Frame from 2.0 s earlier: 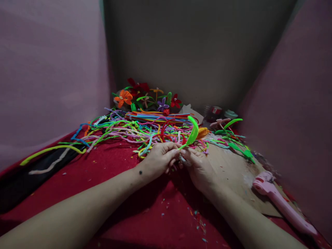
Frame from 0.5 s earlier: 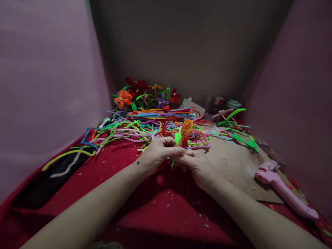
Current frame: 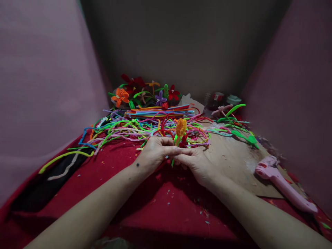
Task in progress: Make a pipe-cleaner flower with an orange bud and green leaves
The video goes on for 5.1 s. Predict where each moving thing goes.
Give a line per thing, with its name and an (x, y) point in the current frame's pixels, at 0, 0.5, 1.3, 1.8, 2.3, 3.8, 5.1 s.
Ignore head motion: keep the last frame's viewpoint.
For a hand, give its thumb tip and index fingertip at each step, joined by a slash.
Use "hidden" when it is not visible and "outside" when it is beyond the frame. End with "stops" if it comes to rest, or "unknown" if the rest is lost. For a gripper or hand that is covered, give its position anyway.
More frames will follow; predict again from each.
orange pipe-cleaner bud with green leaf: (178, 137) (177, 138) (182, 139) (194, 137) (190, 130) stops
left hand: (183, 151)/(179, 153) (180, 149)/(174, 137) (181, 149)/(182, 138) (180, 154)/(178, 155) (180, 146)/(175, 154) (181, 147)/(181, 154) (181, 146)/(179, 151)
right hand: (172, 155)/(174, 163) (171, 156)/(168, 161) (171, 159)/(170, 165) (182, 144)/(183, 155) (180, 144)/(178, 154) (182, 145)/(182, 154) (182, 144)/(183, 152)

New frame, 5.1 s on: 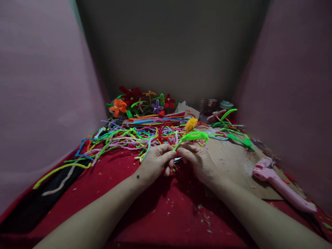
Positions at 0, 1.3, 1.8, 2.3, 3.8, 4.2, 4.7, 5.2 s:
orange pipe-cleaner bud with green leaf: (186, 136) (183, 134) (176, 140) (182, 133) (181, 135) (181, 143) (183, 138) (183, 139)
left hand: (178, 152)/(177, 157) (177, 146)/(174, 151) (180, 154)/(175, 159) (184, 146)/(181, 148) (190, 151)/(188, 153) (189, 153)/(185, 163) (188, 151)/(183, 157) (188, 151)/(188, 156)
right hand: (179, 149)/(181, 158) (177, 151)/(176, 156) (171, 159)/(176, 167) (177, 151)/(175, 159) (183, 156)/(182, 163) (185, 163)/(180, 168) (183, 157)/(184, 167) (185, 161)/(179, 167)

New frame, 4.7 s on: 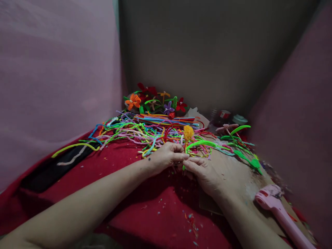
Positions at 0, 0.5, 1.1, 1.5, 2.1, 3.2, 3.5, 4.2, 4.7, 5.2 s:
orange pipe-cleaner bud with green leaf: (188, 143) (189, 144) (184, 141) (188, 145) (189, 140) (186, 145) (188, 149) stops
red and yellow handled scissors: hidden hidden hidden hidden hidden hidden (163, 169) (158, 174) (154, 179) (156, 187)
left hand: (191, 158)/(184, 161) (191, 157)/(189, 162) (189, 155)/(183, 160) (189, 158)/(191, 159) (192, 159)/(186, 157) (191, 162)/(196, 153) (185, 148)/(184, 151) (155, 169)/(154, 170) (146, 177)/(150, 176) (146, 193)/(148, 185)
right hand: (184, 161)/(183, 172) (185, 167)/(179, 171) (185, 162)/(180, 171) (183, 170)/(177, 174) (184, 163)/(182, 171) (187, 171)/(182, 172) (187, 165)/(183, 169) (187, 165)/(182, 169) (187, 163)/(182, 165) (188, 159)/(183, 162)

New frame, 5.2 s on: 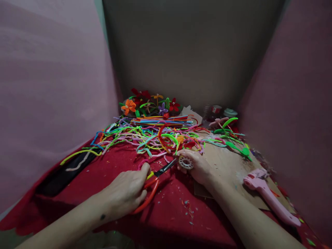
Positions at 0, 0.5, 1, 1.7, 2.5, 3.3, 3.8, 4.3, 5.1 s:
orange pipe-cleaner bud with green leaf: (177, 145) (178, 145) (179, 143) (183, 141) (183, 144) (185, 144) (185, 144) (185, 145) (183, 147)
red and yellow handled scissors: (153, 180) (158, 179) (161, 176) (162, 176) (158, 174) (150, 182) stops
left hand: (145, 187)/(147, 180) (155, 185)/(154, 182) (159, 184)/(157, 181) (160, 182)/(159, 180) (149, 178)/(153, 172) (174, 159)/(176, 160) (180, 160)/(180, 161) (179, 158)/(177, 160) (176, 159)/(175, 162)
right hand: (181, 153)/(176, 157) (183, 152)/(178, 153) (183, 152)/(179, 153) (181, 153)/(174, 153) (182, 156)/(178, 160) (185, 149)/(178, 151) (183, 150)/(176, 150) (181, 152)/(178, 159) (187, 155)/(185, 153)

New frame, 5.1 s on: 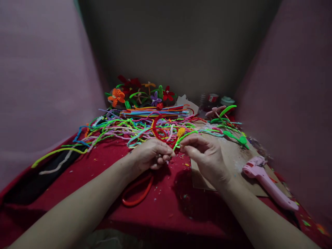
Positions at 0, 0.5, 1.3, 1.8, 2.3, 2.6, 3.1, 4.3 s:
orange pipe-cleaner bud with green leaf: (179, 139) (182, 139) (173, 122) (177, 122) (172, 128) (170, 130) (169, 131) (168, 123)
left hand: (173, 153)/(171, 156) (178, 151)/(173, 154) (177, 141)/(174, 145) (179, 144)/(180, 147) (167, 133)/(170, 122) (168, 137)/(171, 140) (166, 139)/(168, 144) (177, 143)/(178, 144)
right hand: (185, 148)/(182, 146) (190, 164)/(193, 161) (171, 148)/(170, 153) (173, 148)/(172, 151) (173, 154)/(176, 158) (172, 158)/(175, 160) (171, 159)/(175, 161) (175, 150)/(177, 153)

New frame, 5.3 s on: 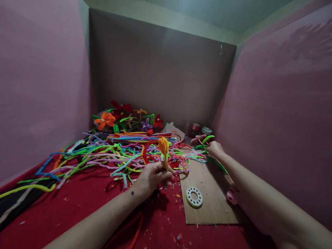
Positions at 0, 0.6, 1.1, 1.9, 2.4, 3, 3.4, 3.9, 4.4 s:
orange pipe-cleaner bud with green leaf: (165, 154) (167, 156) (158, 150) (157, 155) (158, 148) (173, 150) (167, 148) (175, 155) (174, 150)
pink pipe-cleaner flower with green leaf: (200, 140) (203, 130) (197, 133) (186, 146) (187, 150) (182, 158) (188, 154) (182, 161) (183, 159)
left hand: (175, 174)/(171, 174) (172, 175)/(172, 178) (170, 168)/(170, 169) (173, 174)/(173, 179) (169, 167)/(169, 167) (169, 168)/(171, 172) (168, 165)/(170, 170) (167, 172)/(171, 174) (172, 170)/(173, 177)
right hand: (207, 149)/(207, 148) (207, 140)/(207, 142) (188, 148)/(189, 150) (176, 164)/(176, 165) (176, 167)/(174, 171) (170, 174)/(170, 178) (173, 170)/(173, 171) (168, 175)/(167, 176) (169, 174)/(166, 178)

